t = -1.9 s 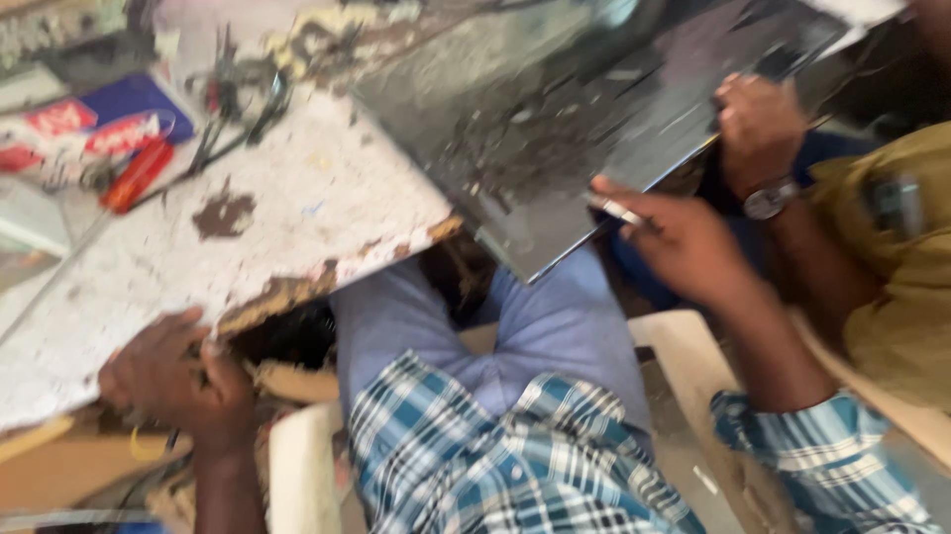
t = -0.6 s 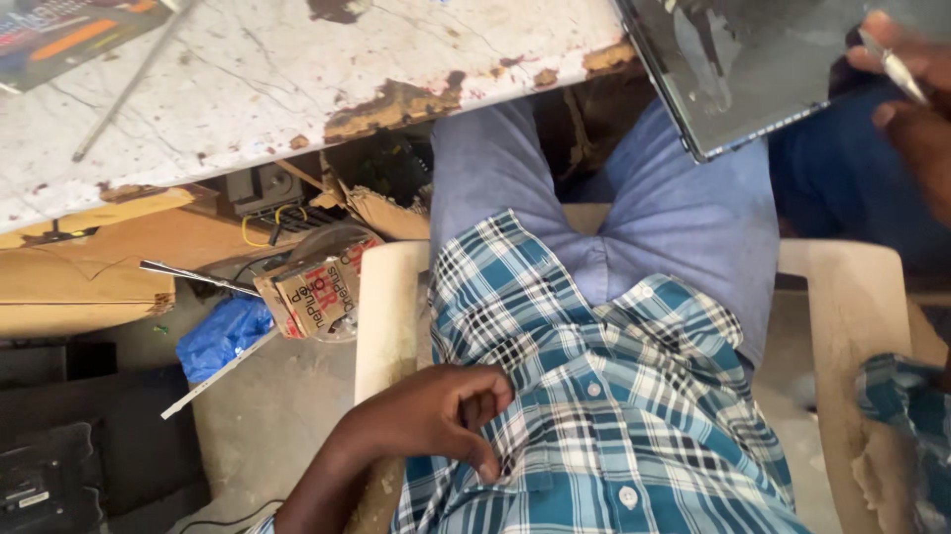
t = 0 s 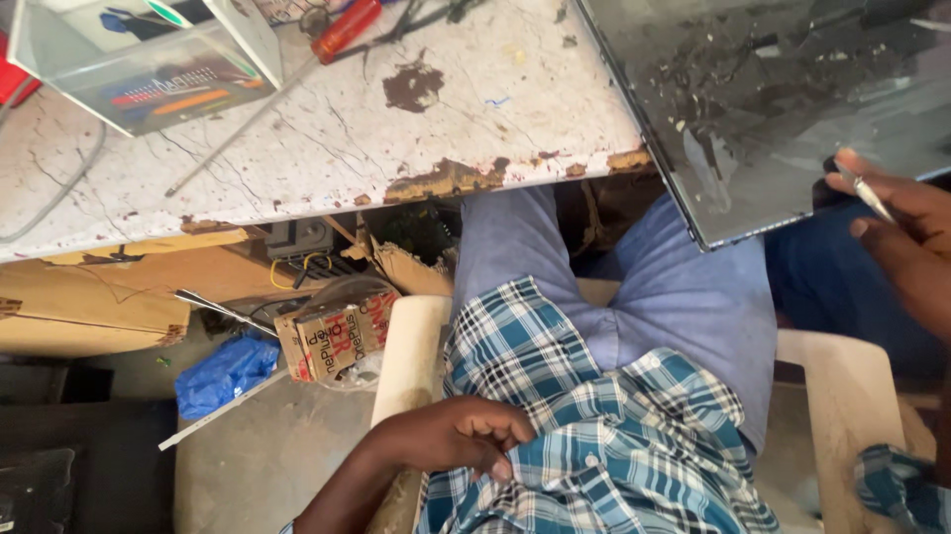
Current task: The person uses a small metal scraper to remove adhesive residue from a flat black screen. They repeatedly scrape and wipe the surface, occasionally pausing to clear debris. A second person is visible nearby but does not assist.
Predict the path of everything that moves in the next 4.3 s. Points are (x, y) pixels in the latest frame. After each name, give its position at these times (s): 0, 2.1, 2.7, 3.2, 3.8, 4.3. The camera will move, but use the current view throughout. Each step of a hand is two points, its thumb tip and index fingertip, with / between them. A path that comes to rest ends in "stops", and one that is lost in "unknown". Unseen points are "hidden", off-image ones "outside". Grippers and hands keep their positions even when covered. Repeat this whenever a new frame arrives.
small metal scraper: (866, 194) (882, 184) (878, 208) hidden hidden (876, 213)
left hand: (505, 473)/(524, 457) (494, 475)/(507, 460) (682, 420)/(708, 347) (667, 463)/(673, 464) (671, 531)/(701, 522) (678, 416)/(668, 402)

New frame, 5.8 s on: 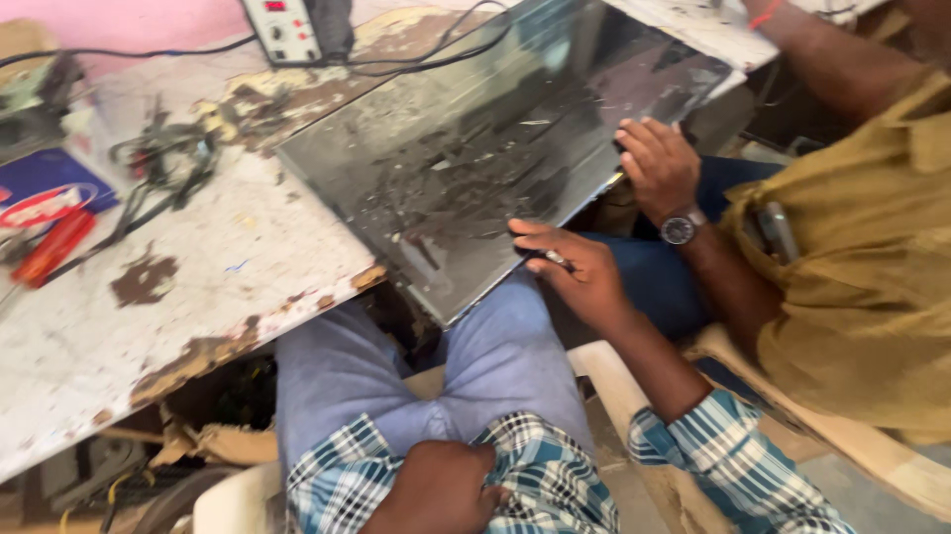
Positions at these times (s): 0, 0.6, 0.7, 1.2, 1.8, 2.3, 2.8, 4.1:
flat black screen panel: (513, 148) (513, 148) (513, 148) (513, 148) (513, 148) (490, 141) (460, 89) (453, 141)
small metal scraper: (554, 258) (559, 251) (560, 254) (560, 254) (557, 257) (544, 248) (472, 167) (463, 243)
left hand: (504, 498)/(482, 469) (496, 434)/(478, 437) (494, 434)/(476, 437) (496, 433)/(478, 436) (496, 436)/(478, 439) (492, 434)/(475, 434) (490, 436)/(473, 439) (274, 368)/(265, 365)
right hand: (530, 266)/(521, 241) (529, 261)/(523, 240) (528, 262)/(522, 239) (531, 264)/(523, 240) (522, 272)/(522, 240) (501, 245)/(515, 230) (426, 160)/(432, 153) (428, 236)/(448, 226)

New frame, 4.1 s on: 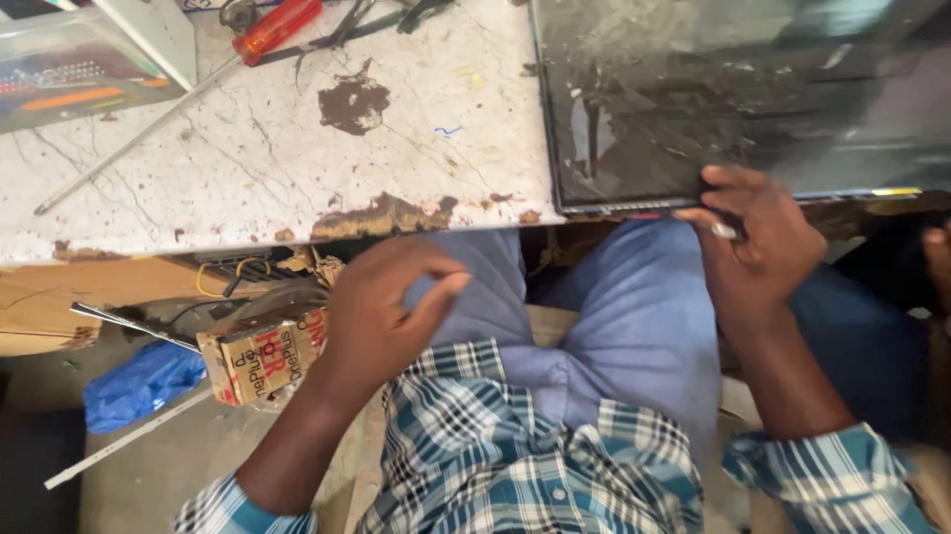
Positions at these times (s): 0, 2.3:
flat black screen panel: (773, 82) (661, 129)
left hand: (463, 283)/(454, 274) (271, 190)/(267, 191)
right hand: (679, 200)/(713, 200) (707, 301)/(705, 288)

